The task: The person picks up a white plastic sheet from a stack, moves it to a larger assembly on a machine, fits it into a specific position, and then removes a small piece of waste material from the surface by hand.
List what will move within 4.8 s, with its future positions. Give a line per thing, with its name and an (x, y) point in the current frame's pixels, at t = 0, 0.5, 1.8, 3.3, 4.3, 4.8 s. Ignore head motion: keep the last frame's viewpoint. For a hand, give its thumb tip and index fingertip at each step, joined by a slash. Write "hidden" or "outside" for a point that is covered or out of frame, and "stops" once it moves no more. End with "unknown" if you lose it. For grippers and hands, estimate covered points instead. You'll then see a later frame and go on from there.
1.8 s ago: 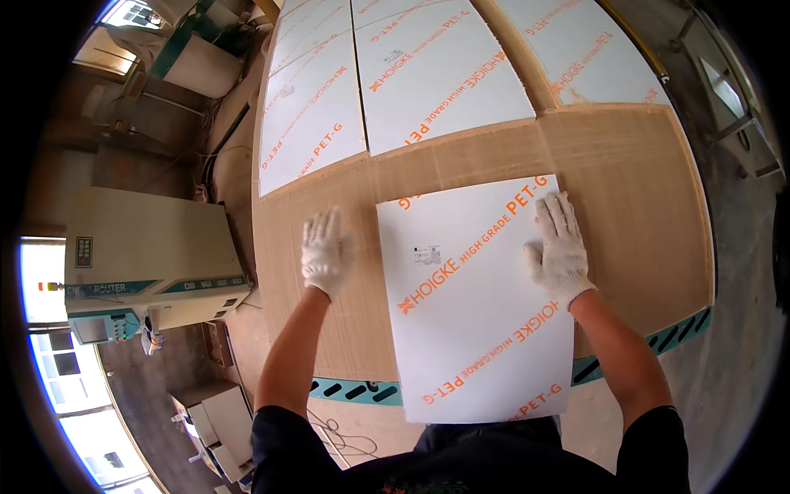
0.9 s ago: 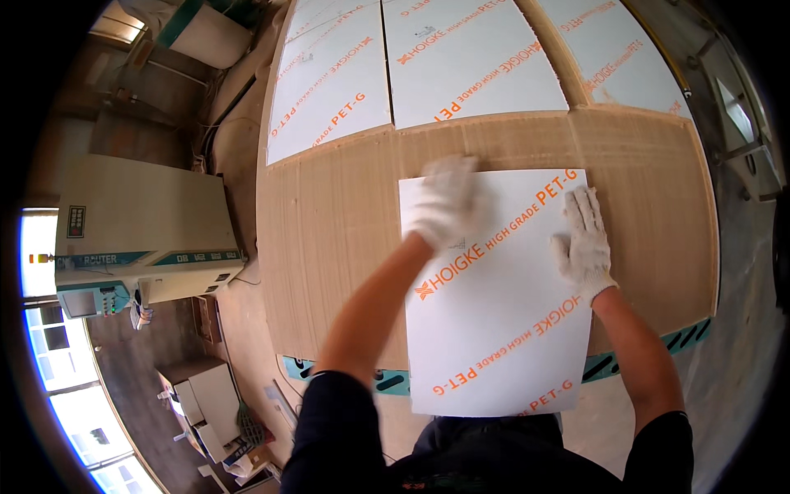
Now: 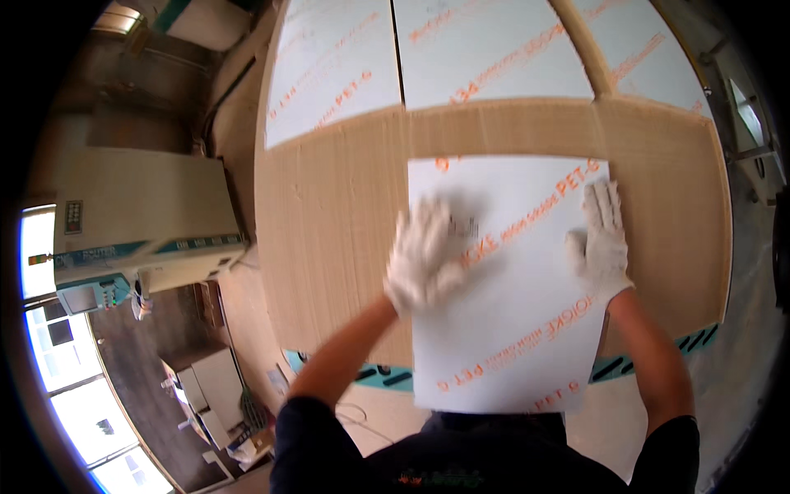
small white PET-G panel with label: (512, 282) (504, 282) (507, 276) (509, 314) (512, 294) (509, 280)
left hand: (465, 267)/(442, 206) (455, 408)/(450, 357) (425, 430)/(409, 408) (471, 327)/(488, 292) (456, 336)/(475, 305) (455, 331)/(468, 294)
right hand: (576, 234)/(592, 187) (576, 231)/(589, 184) (570, 203)/(580, 165) (385, 400)/(408, 376) (586, 366)/(610, 336) (555, 225)/(574, 176)

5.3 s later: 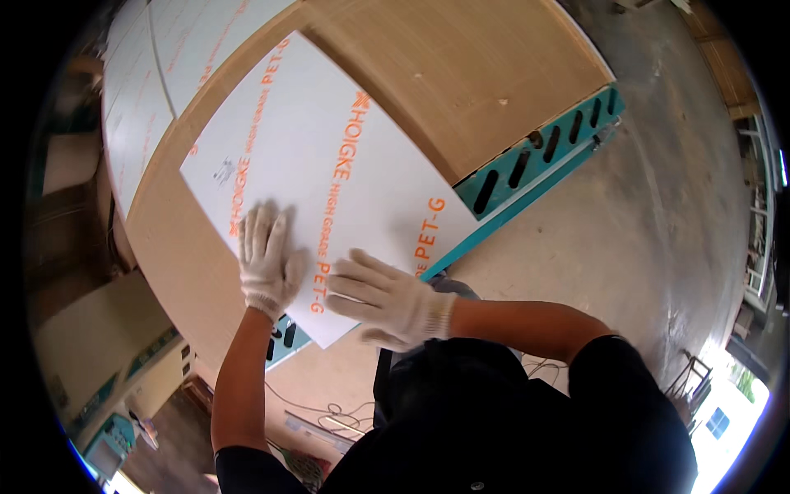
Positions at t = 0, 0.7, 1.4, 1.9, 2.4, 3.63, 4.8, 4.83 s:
small white PET-G panel with label: (318, 188) (302, 197) (303, 202) (319, 194) (314, 192) (294, 177) (332, 196) (341, 196)
left hand: (292, 256)/(281, 216) (319, 279)/(301, 242) (327, 298)/(303, 268) (288, 242)/(243, 211) (434, 302)/(419, 274) (308, 54)/(281, 39) (251, 242)/(223, 229) (261, 253)/(232, 239)
right hand: (373, 345)/(344, 298) (357, 184)/(345, 141) unknown

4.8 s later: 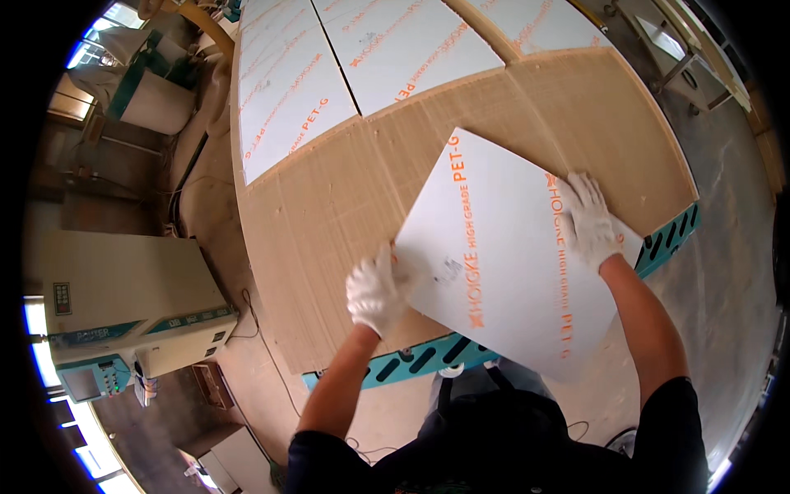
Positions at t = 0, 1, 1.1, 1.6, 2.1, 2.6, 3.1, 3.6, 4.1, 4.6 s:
small white PET-G panel with label: (516, 251) (536, 277) (535, 280) (537, 283) (535, 277) (531, 267) (580, 232) (720, 183) (758, 187) (759, 146)
left hand: (417, 278)/(388, 255) (476, 334)/(473, 278) (482, 282)/(475, 223) (490, 244)/(483, 186) (446, 412)/(443, 380) (502, 345)/(507, 333) (538, 329)/(530, 298) (722, 178)/(715, 174) (749, 191)/(745, 193) (711, 131)/(707, 134)
right hand: (563, 218)/(560, 187) (501, 218)/(514, 179) (498, 218)/(513, 178) (502, 219)/(515, 182) (505, 216)/(517, 178) (615, 327)/(615, 306) (665, 328)/(650, 303) (754, 257)/(747, 241) (772, 231)/(767, 219) unknown

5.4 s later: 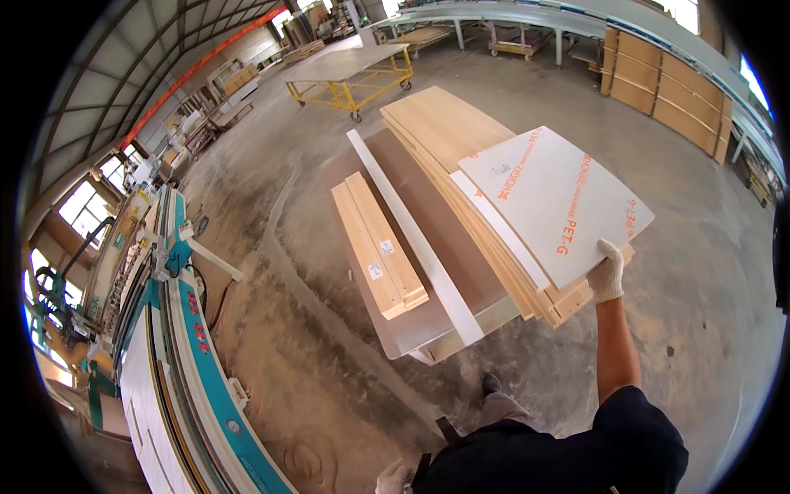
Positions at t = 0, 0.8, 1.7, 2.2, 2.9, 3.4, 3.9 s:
left hand: (413, 475)/(405, 469) (417, 457)/(412, 448) outside outside (180, 453)/(178, 458) (166, 438)/(164, 442) (166, 431)/(164, 436)
right hand: (601, 244)/(596, 225) (604, 256)/(599, 264) (335, 448)/(341, 448) (250, 447)/(255, 447) (268, 390)/(270, 392) (198, 347)/(202, 347) (183, 363)/(187, 361)

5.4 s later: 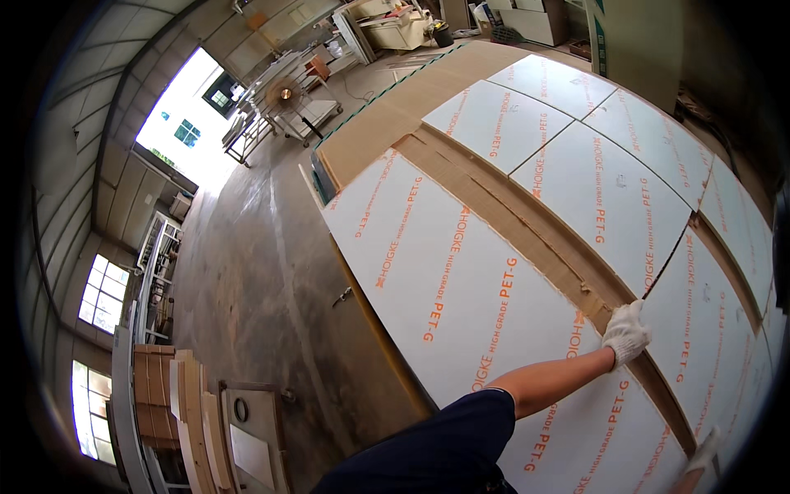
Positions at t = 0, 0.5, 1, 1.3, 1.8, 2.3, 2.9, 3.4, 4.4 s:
white PET-G panel with label and torn film: (704, 333) (726, 346) (582, 433) (545, 431) (544, 425) (543, 429) (543, 418) (539, 416) (550, 432)
left hand: (644, 327)/(639, 304) (692, 305)/(685, 310) (483, 399)/(488, 382) (451, 397)/(454, 377) (518, 365)/(533, 325) (518, 368)/(535, 333) (502, 357)/(523, 324) (495, 356)/(519, 323) (551, 373)/(544, 392)

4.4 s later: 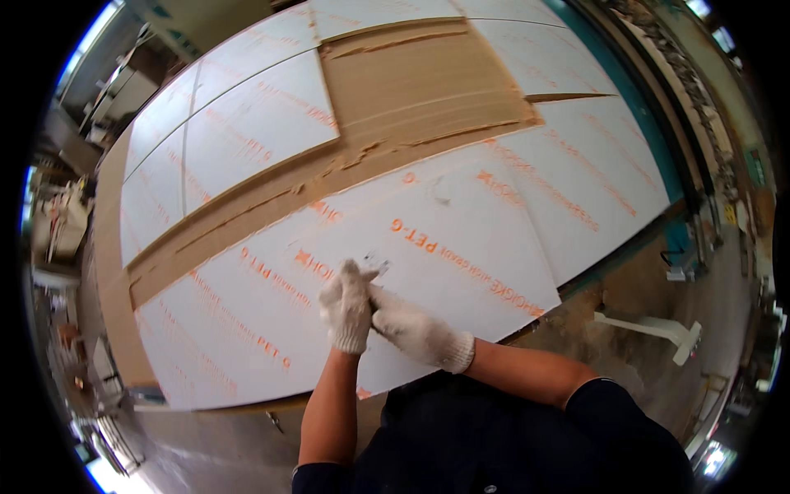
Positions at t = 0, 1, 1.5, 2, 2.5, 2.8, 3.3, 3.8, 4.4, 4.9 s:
white knit glove with yellow cuff: (407, 324) (315, 255) stops
left hand: (349, 260)/(375, 271) (297, 256)/(316, 277) (296, 263)/(309, 279) (294, 263)/(309, 280) (295, 262)/(310, 278) stops
right hand: (377, 316)/(350, 288) (445, 198)/(440, 180) (446, 192)/(442, 185) (447, 193)/(442, 184) (446, 194)/(443, 184) (447, 193)/(442, 184) (448, 193)/(443, 184) (451, 192)/(442, 182) (456, 227)/(446, 200) (455, 225)/(444, 200)

